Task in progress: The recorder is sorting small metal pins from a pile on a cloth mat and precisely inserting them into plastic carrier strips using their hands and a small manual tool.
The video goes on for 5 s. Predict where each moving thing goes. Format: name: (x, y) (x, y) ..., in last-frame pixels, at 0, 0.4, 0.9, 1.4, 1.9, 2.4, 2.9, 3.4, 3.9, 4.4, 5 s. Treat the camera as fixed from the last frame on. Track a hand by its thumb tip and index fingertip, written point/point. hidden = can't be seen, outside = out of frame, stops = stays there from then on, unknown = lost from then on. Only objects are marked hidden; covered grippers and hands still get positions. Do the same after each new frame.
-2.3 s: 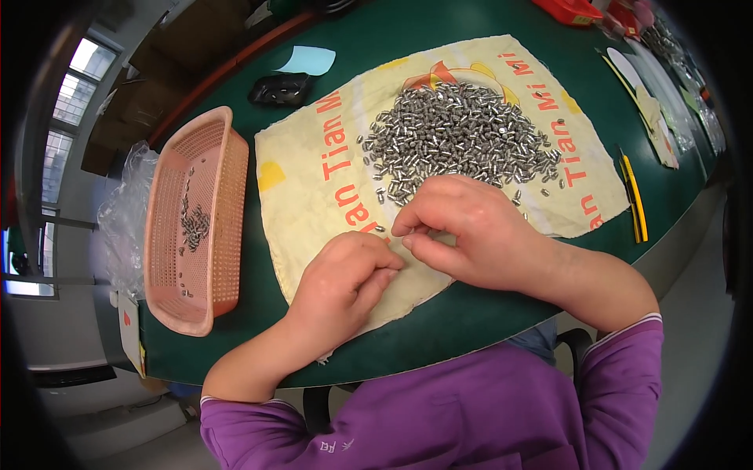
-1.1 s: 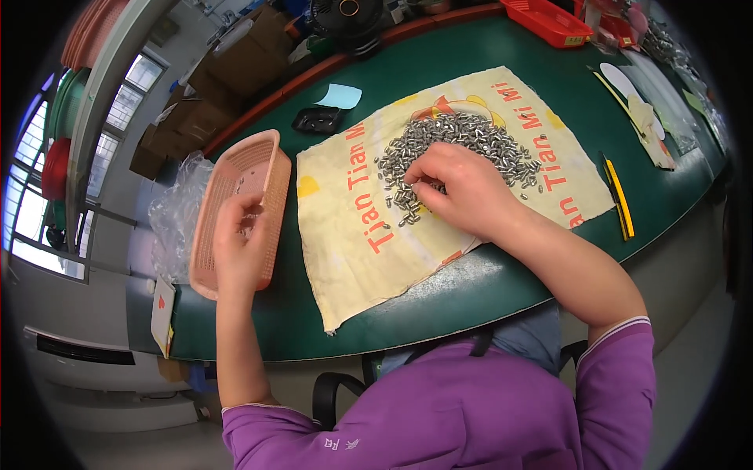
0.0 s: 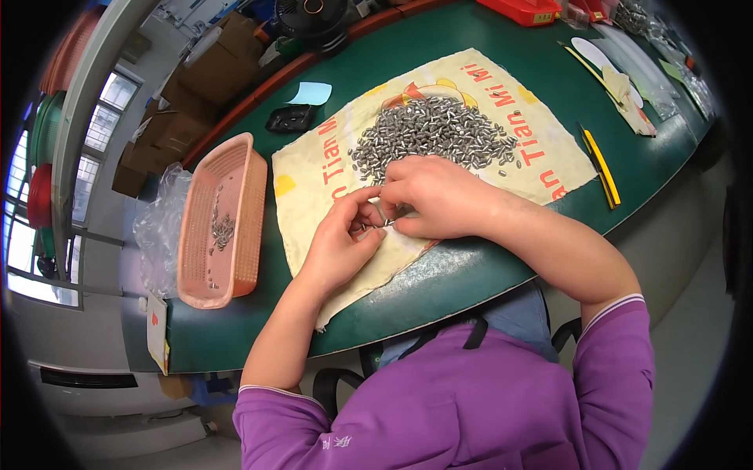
yellow utility knife: (601, 167) (601, 167) (601, 167) (601, 167) (601, 167) (601, 167) (601, 167) (601, 167) (601, 167) (611, 172) (477, 104)
left hand: (378, 235)/(379, 193) (381, 235)/(379, 188) (377, 243)/(373, 194) (382, 245)/(379, 195) (385, 245)/(377, 195) (381, 247)/(375, 194) (382, 252)/(368, 232) (382, 248)/(377, 232) (350, 209)/(344, 198) (346, 198)/(343, 190) (346, 200)/(342, 190)
right hand: (404, 219)/(397, 211) (401, 220)/(407, 214) (414, 219)/(413, 211) (414, 227)/(407, 219) (417, 226)/(412, 216) (414, 223)/(409, 217) (419, 217)/(412, 217) (418, 215)/(410, 215) (545, 88)/(540, 66) (605, 148)/(609, 128) (494, 110)/(466, 102)

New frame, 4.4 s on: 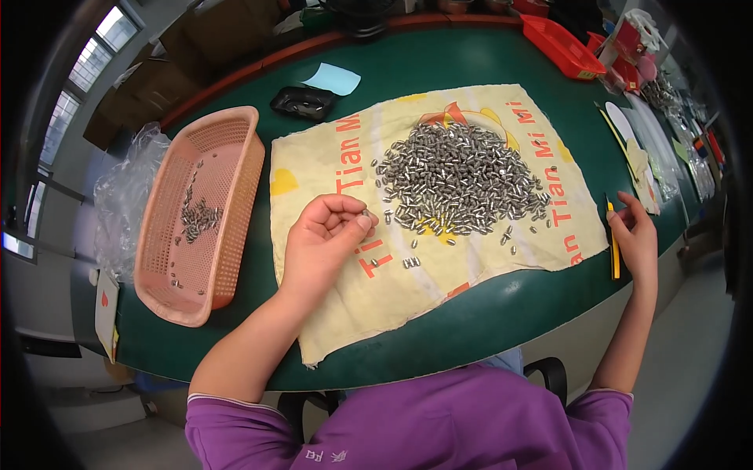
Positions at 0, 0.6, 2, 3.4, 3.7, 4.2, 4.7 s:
yellow utility knife: (613, 239) (553, 167) (411, 221) (412, 223) (412, 222) (412, 220) hidden
small metal pin: (365, 213) (364, 213) (374, 223) hidden (376, 225) stops
left hand: (362, 217)/(358, 205) (361, 219)/(357, 205) (377, 228)/(354, 195) unknown
right hand: (612, 215)/(620, 196) (559, 174)/(534, 154) (403, 226)/(379, 211) (402, 231)/(378, 215) (405, 226)/(381, 211) (404, 226)/(380, 213) (403, 230)/(377, 216)

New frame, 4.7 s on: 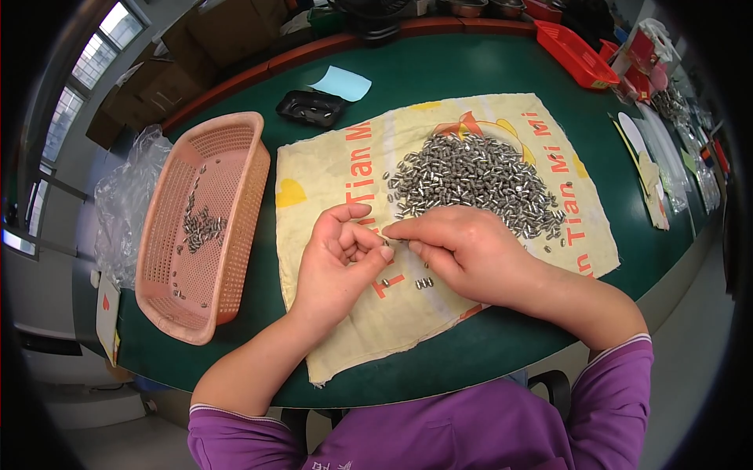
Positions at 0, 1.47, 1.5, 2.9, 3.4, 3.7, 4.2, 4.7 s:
yellow utility knife: hidden (617, 208) (617, 209) (623, 232) stops
small bunch of metal pins: (424, 283) (424, 283) (424, 283) (420, 292) (421, 290) (418, 290) (412, 297) hidden
small metal pin: (386, 242) (411, 284) (411, 283) hidden hidden hidden hidden hidden
left hand: (389, 250)/(365, 211) (398, 289)/(405, 276) (398, 290)/(405, 277) (404, 301)/(405, 287) (379, 287)/(386, 241) (360, 265)/(369, 224) (364, 268)/(381, 232) (369, 267)/(387, 236)
right hand: (415, 250)/(388, 234) (612, 197)/(614, 181) (610, 195)/(612, 176) (433, 300)/(437, 285) (439, 298)/(432, 279) (425, 306)/(411, 284) (425, 301)/(422, 291) (430, 308)/(412, 292)

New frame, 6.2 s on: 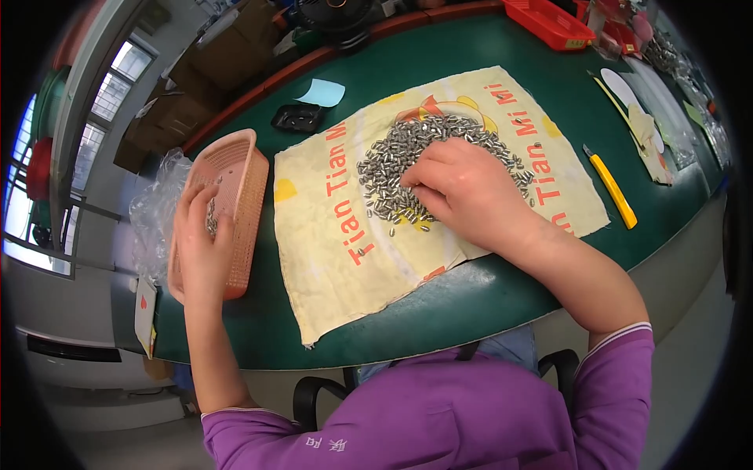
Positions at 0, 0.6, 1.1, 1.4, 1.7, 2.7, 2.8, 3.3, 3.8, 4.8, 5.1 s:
small bunch of metal pins: hidden (395, 230) (398, 253) (399, 257) (399, 261) (391, 262) (390, 263) (394, 262) (401, 261) (396, 261) (392, 263)
left hand: (221, 212)/(212, 192) (384, 255)/(387, 204) (385, 264)/(394, 217) (384, 266)/(397, 221) (385, 268)/(394, 220) (373, 277)/(368, 263) (374, 276)/(366, 264) (378, 277)/(376, 265) (384, 280)/(385, 260) (378, 275)/(371, 260) (373, 273)/(368, 260)
right hand: (419, 188)/(411, 180) (417, 229)/(411, 222) (417, 245)/(411, 240) (420, 252)/(419, 246) (413, 262)/(416, 255) (418, 267)/(416, 263) (417, 267)/(415, 263) (424, 262)/(424, 258) (427, 260)/(430, 254) (416, 261)/(422, 256) (411, 262)/(417, 256)

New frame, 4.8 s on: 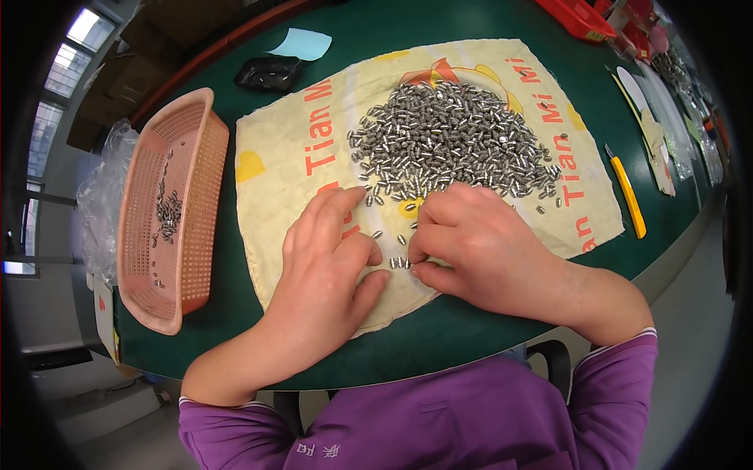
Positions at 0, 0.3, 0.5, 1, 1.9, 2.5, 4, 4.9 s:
small bunch of metal pins: hidden hidden hidden hidden hidden hidden (407, 247) (387, 262)
left hand: (374, 277)/(366, 260) (367, 275)/(363, 261) (369, 272)/(367, 258) (375, 281)/(373, 264) (381, 278)/(396, 258) (284, 252)/(280, 223) (375, 271)/(357, 260) (390, 275)/(391, 223)
right hand: (424, 264)/(432, 258) (419, 264)/(427, 258) (414, 267)/(420, 256) (409, 277)/(411, 265) (421, 222)/(416, 205) (422, 216)/(418, 208) (425, 246)/(421, 234) (410, 263)/(412, 249)

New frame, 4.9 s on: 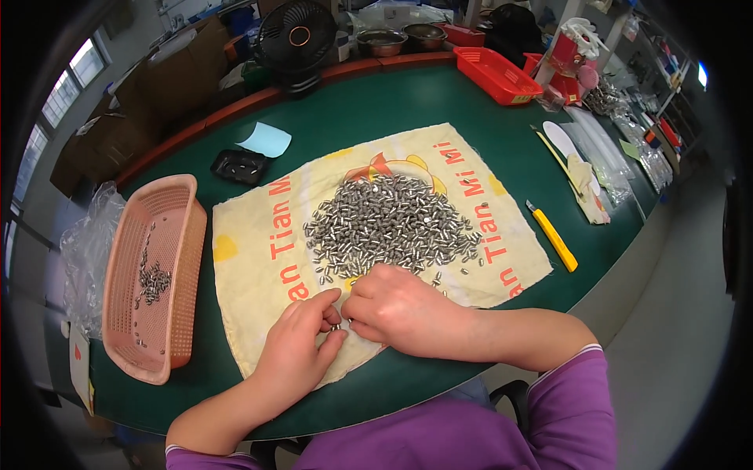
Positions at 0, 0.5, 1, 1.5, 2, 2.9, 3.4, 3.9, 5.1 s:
left hand: (344, 337)/(340, 293) (312, 351)/(305, 315) (326, 338)/(325, 289) (310, 336)/(315, 291) (318, 336)/(322, 283) (331, 340)/(327, 289) (315, 341)/(305, 331) (315, 344)/(310, 333) (323, 340)/(324, 320)
right hand: (359, 325)/(359, 313) (361, 343)/(361, 333) (364, 360)/(358, 353) (358, 325)/(350, 316) (356, 326)/(350, 317) (364, 322)/(365, 315) (364, 326)/(356, 319) (362, 320)/(362, 314) (364, 319)/(362, 313)

